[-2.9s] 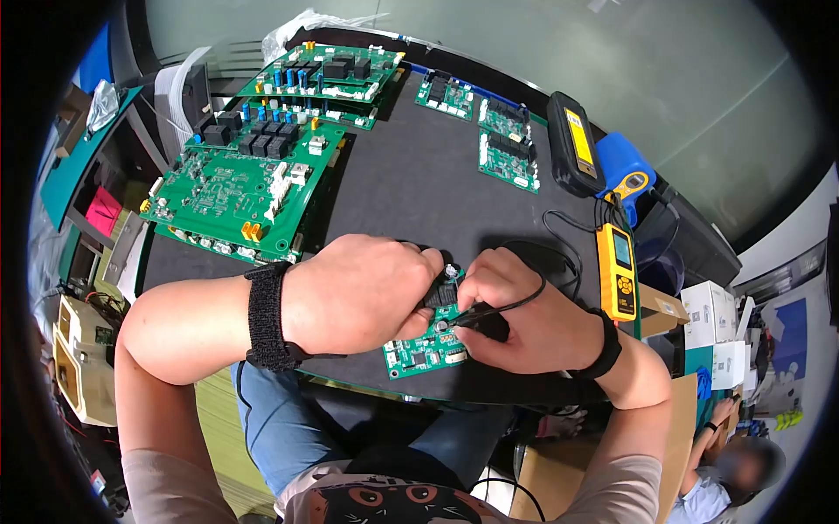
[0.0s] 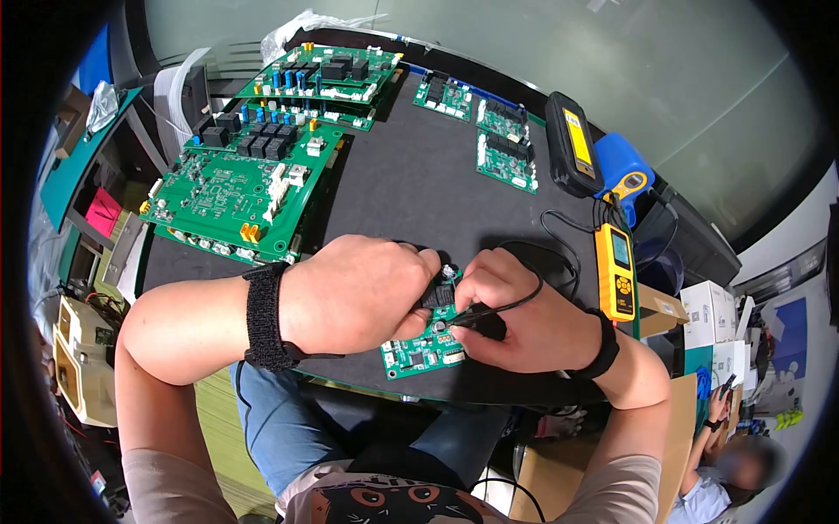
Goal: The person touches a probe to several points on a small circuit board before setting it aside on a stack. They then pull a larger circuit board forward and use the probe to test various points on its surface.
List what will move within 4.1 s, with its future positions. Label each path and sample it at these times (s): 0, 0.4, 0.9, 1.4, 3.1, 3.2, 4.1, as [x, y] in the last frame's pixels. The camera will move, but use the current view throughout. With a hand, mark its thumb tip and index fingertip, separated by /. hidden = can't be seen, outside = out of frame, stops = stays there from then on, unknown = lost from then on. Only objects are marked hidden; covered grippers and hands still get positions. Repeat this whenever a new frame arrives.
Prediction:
black test probe with cable: [472, 316] [474, 315] [477, 314] [475, 313] [468, 328] [471, 326] [490, 295]

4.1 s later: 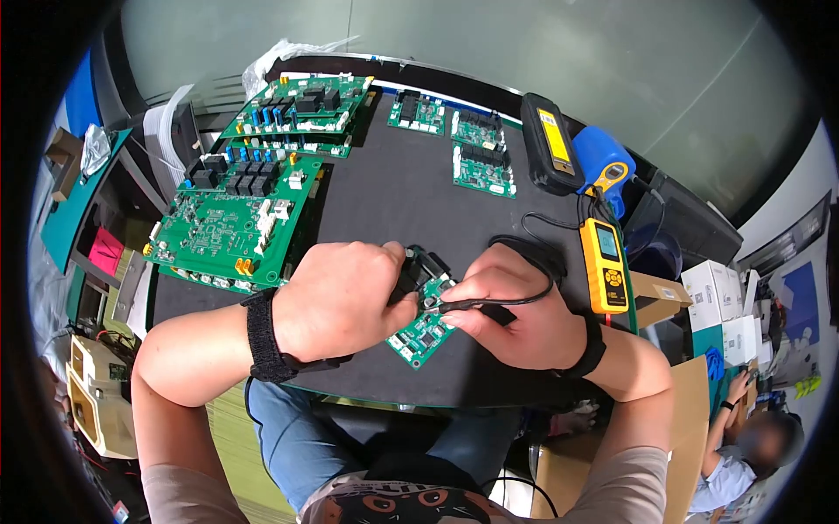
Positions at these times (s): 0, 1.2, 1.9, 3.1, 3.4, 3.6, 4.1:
small green circuit board: [422, 307] [441, 330] [437, 324] [428, 285] [424, 285] [425, 262] [423, 258]
black test probe with cable: [464, 304] [471, 284] [482, 282] [475, 286] [477, 286] [470, 292] [466, 297]
left hand: [409, 307]/[379, 281] [435, 372]/[404, 331] [406, 356]/[446, 281] [410, 297]/[422, 240] [411, 326]/[424, 236] [406, 303]/[418, 222] [404, 295]/[414, 213]
right hand: [450, 320]/[449, 300] [461, 299]/[468, 280] [465, 295]/[474, 276] [461, 303]/[466, 283] [462, 303]/[466, 282] [454, 308]/[459, 291] [445, 311]/[453, 299]

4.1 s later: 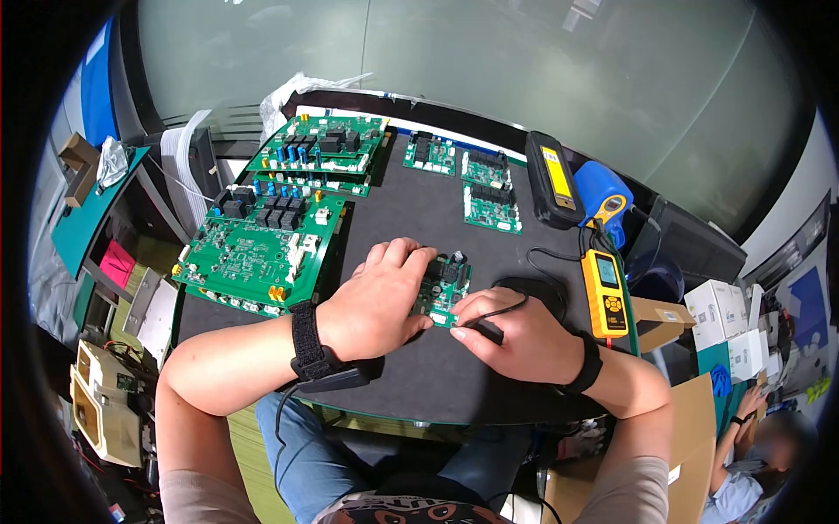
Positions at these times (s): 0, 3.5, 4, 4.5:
right hand: [458, 336]/[466, 326] [477, 322]/[485, 311] [476, 332]/[481, 321] [476, 329]/[485, 323]

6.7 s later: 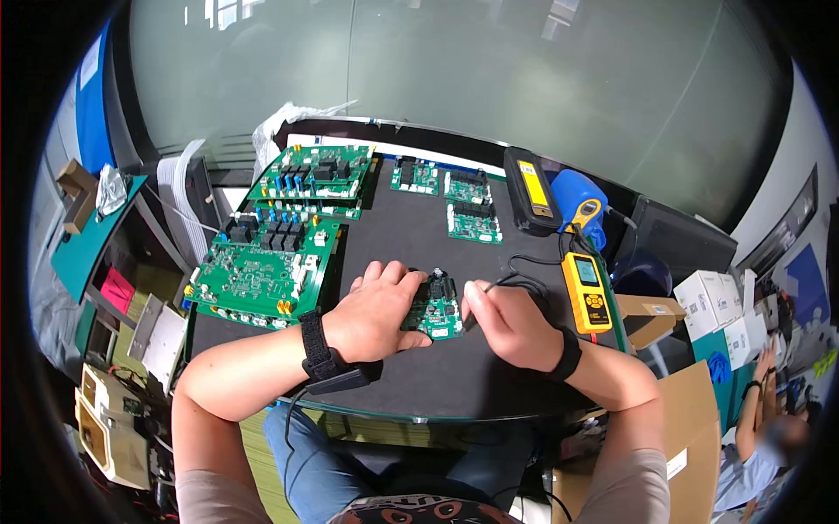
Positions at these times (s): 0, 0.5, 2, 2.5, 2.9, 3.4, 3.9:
small green circuit board: [431, 308] [438, 312] [423, 252] [429, 244] [425, 240] [421, 215] [418, 216]
black test probe with cable: [472, 314] [504, 268] [502, 275] [501, 277] [501, 277] [500, 279] hidden
left hand: [421, 342]/[425, 274] [421, 337]/[427, 277] [416, 104]/[415, 88] [413, 269]/[417, 255] [415, 269]/[412, 270] [413, 240]/[412, 233] [376, 179]/[378, 166]
right hand: [470, 295]/[473, 314] [511, 234]/[498, 268] [509, 244]/[497, 275] [505, 245]/[494, 278] stops

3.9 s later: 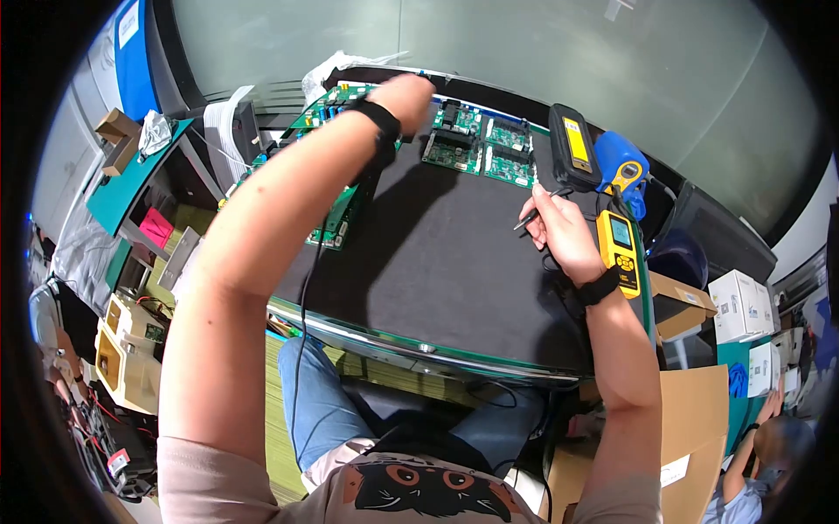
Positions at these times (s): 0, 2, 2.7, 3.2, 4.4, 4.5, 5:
black test probe with cable: hidden [527, 219] [532, 213] [574, 190] [540, 214] [538, 213] [563, 195]
large green circuit board: [334, 107] [377, 109] [403, 85] [483, 205] [467, 246] stops
left hand: [417, 114]/[420, 104] [390, 114]/[366, 104] [421, 104]/[404, 79] [514, 242]/[494, 203] [451, 412]/[475, 377] [446, 408]/[470, 374] [393, 227]/[384, 208]

